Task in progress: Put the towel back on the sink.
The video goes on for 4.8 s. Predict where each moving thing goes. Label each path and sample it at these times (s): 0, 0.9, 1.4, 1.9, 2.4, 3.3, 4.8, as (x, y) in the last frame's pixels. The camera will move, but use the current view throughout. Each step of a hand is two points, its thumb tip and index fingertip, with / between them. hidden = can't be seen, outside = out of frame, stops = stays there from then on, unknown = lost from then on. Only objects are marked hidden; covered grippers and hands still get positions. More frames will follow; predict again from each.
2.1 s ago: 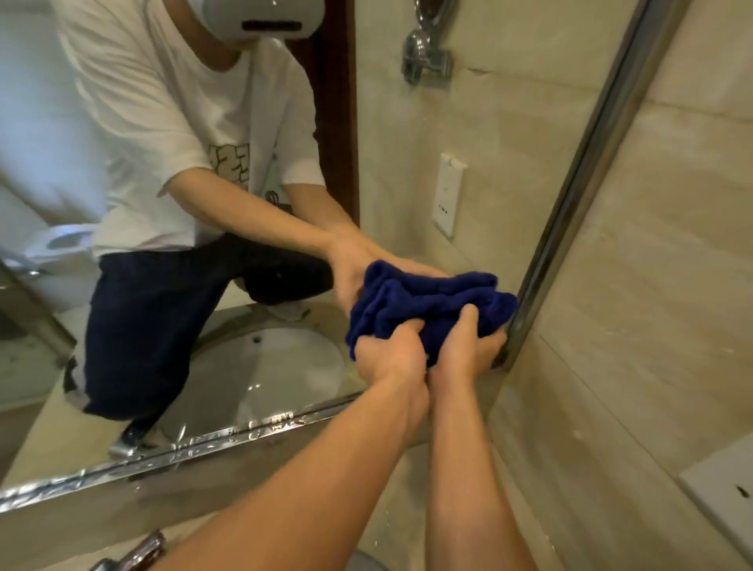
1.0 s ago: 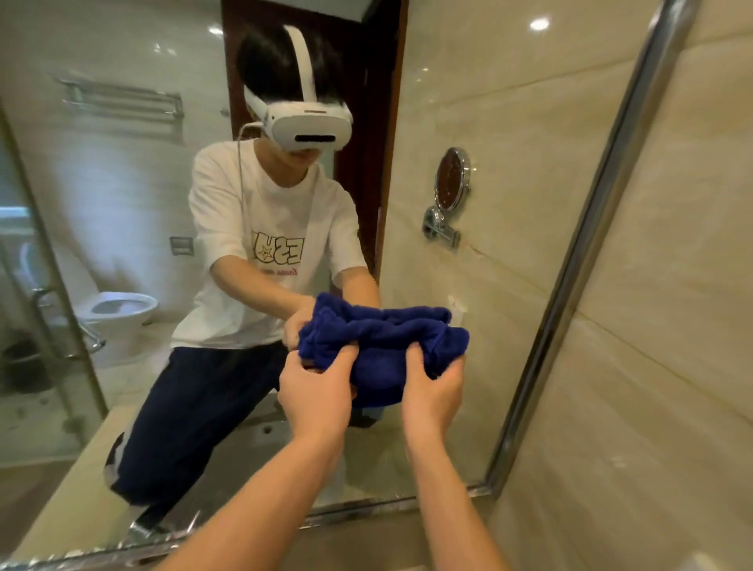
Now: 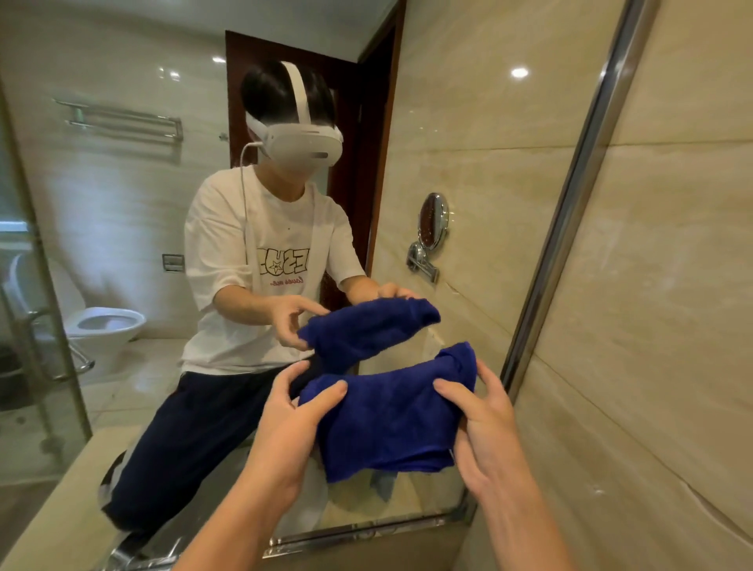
dark blue towel: (388, 417) (370, 263) (370, 337) (322, 421) (163, 235) outside (43, 421)
left hand: (352, 386)/(321, 362) (350, 232)/(322, 216) (343, 310)/(324, 302) (303, 401)/(289, 396) (106, 196)/(66, 181) outside (11, 395)/outside
right hand: (433, 381)/(460, 351) (398, 237)/(421, 227) (398, 314)/(415, 303) (349, 402)/(362, 399) (209, 194)/(236, 181) outside (94, 386)/(109, 373)

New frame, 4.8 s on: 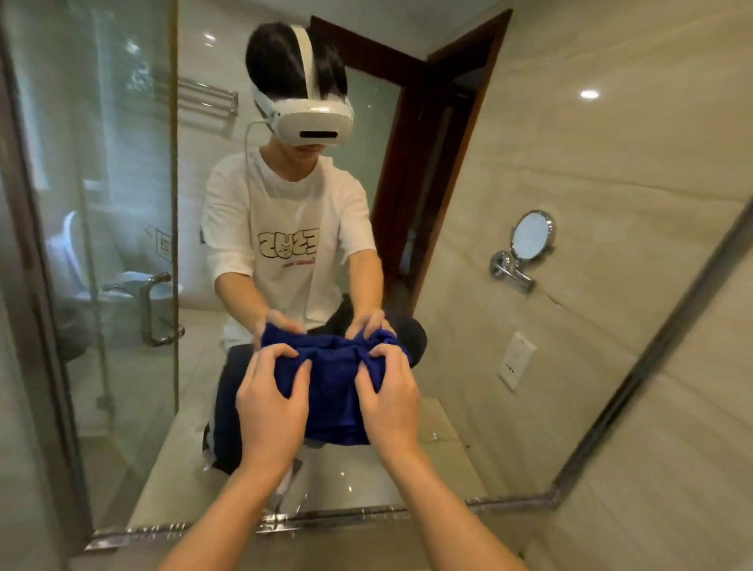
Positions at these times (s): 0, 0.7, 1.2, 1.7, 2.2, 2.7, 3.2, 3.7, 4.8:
dark blue towel: (333, 389) (444, 403) (614, 240) (537, 396) (584, 292) (657, 233) (546, 423) (489, 291) (179, 115)
left hand: (307, 364)/(298, 355) (432, 384)/(430, 371) (617, 208)/(606, 185) (528, 377)/(525, 354) (578, 268)/(585, 244) (666, 211)/(658, 180) (549, 406)/(547, 389) (463, 269)/(459, 252) (136, 62)/(81, 19)
right hand: (361, 364)/(370, 354) (465, 384)/(474, 379) (641, 221)/(661, 216) (547, 381)/(565, 374) (599, 281)/(615, 279) (686, 219)/(696, 207) (555, 410)/(568, 406) (516, 264)/(531, 250) (201, 65)/(237, 48)

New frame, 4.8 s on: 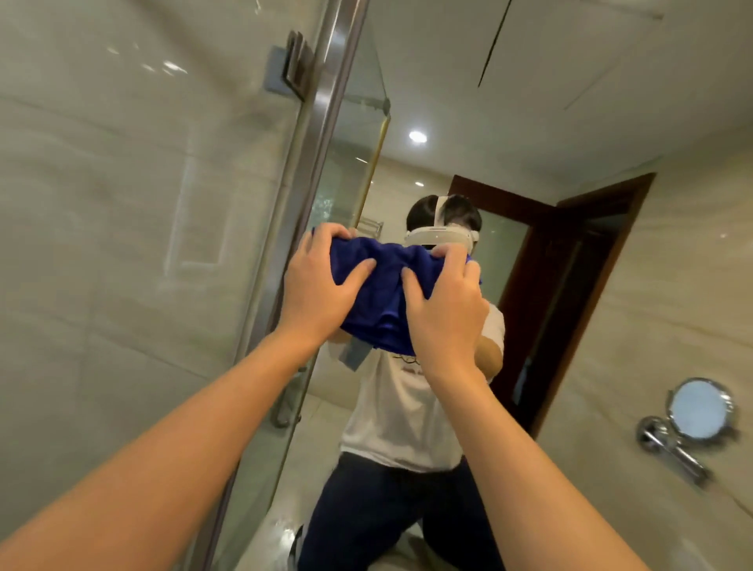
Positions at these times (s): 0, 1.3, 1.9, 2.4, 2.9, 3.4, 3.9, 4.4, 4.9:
dark blue towel: (385, 292) outside outside outside outside outside outside outside outside
left hand: (369, 260)/(347, 238) outside outside outside outside outside outside outside outside
right hand: (408, 264)/(433, 254) outside outside outside outside outside outside outside outside

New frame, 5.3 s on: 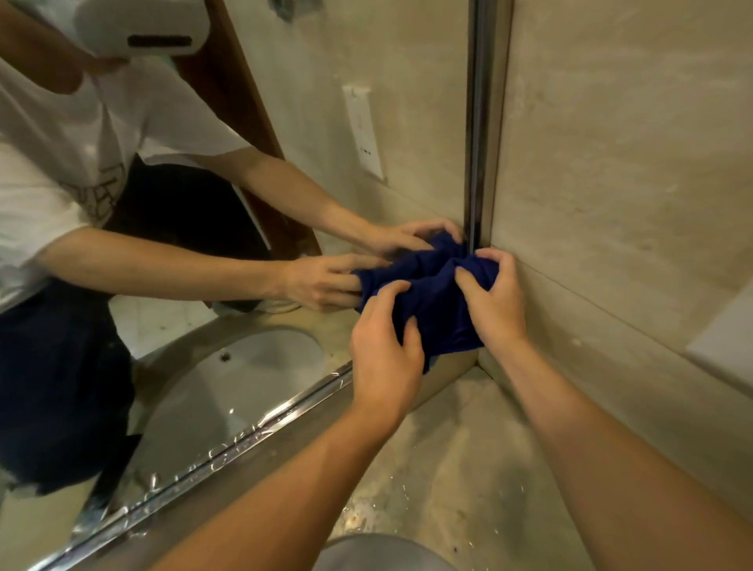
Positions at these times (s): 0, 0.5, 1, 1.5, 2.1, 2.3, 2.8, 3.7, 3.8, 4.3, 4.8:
dark blue towel: (438, 306) (438, 339) (439, 342) (438, 326) (411, 342) (414, 336) (428, 334) (422, 335) (408, 342) (378, 367) (396, 349)
left hand: (412, 317)/(407, 280) (429, 365)/(416, 347) (443, 376)/(444, 382) (438, 315)/(442, 325) (417, 343)/(415, 346) (418, 337)/(419, 342) (436, 344)/(437, 340) (425, 336)/(428, 344) (412, 347)/(415, 353) (364, 371)/(367, 380) (384, 360)/(387, 364)
right hand: (457, 270)/(475, 252) (453, 301)/(464, 289) (456, 299)/(492, 278) (451, 294)/(467, 302) (415, 307)/(434, 304) (424, 310)/(434, 306) (439, 311)/(448, 308) (436, 309)/(449, 303) (425, 316)/(436, 307) (396, 342)/(410, 331) (413, 323)/(428, 315)

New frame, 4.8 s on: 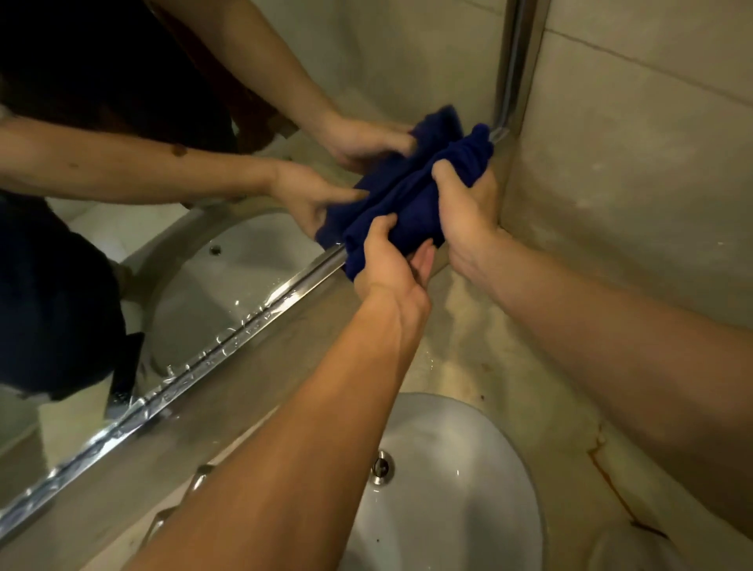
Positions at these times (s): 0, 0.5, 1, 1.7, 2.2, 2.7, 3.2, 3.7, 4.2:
dark blue towel: (414, 202) (309, 291) (338, 263) (324, 274) (256, 338) (201, 386) (163, 412) (179, 399) (269, 328)
left hand: (403, 215)/(404, 222) (289, 303)/(282, 297) (321, 285)/(316, 280) (311, 295)/(309, 297) (232, 351)/(237, 348) (162, 398)/(163, 397) (128, 425)/(138, 423) (127, 417)/(136, 417) (238, 342)/(246, 342)
right hand: (434, 165)/(452, 155) (324, 255)/(340, 246) (350, 233)/(370, 218) (329, 244)/(350, 239) (271, 305)/(286, 287) (217, 353)/(226, 341) (168, 381)/(183, 358) (189, 370)/(203, 352) (266, 290)/(289, 266)

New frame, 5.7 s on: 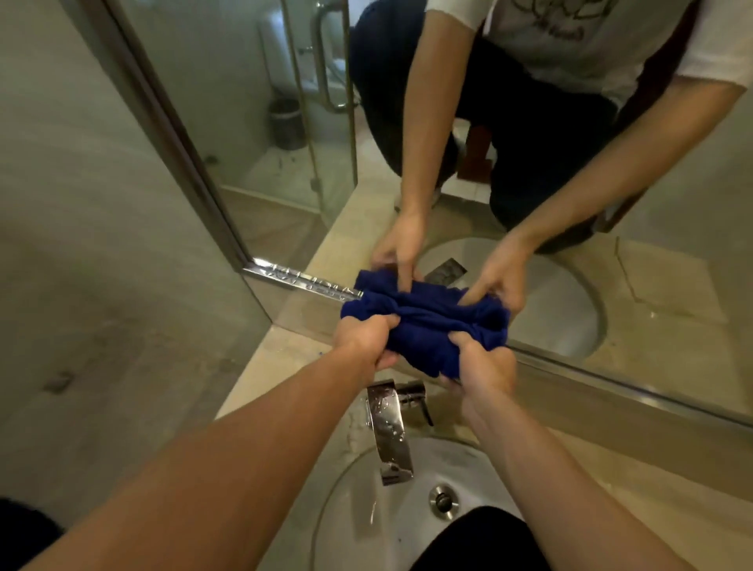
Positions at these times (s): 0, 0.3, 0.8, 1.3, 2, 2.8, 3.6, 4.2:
dark blue towel: (424, 334) (375, 316) (274, 280) (392, 324) (303, 288) (374, 365) (311, 347) (336, 357)
left hand: (396, 314)/(382, 316) (350, 303)/(343, 305) (251, 271)/(246, 274) (368, 303)/(358, 303) (270, 263)/(264, 274) (347, 310)/(316, 317) (306, 305)/(303, 302) (305, 379)/(318, 277)
right hand: (449, 331)/(464, 336) (403, 315)/(419, 319) (290, 276)/(306, 287) (414, 326)/(426, 325) (318, 288)/(329, 294) (399, 352)/(405, 344) (350, 349)/(387, 329) (354, 357)/(335, 346)

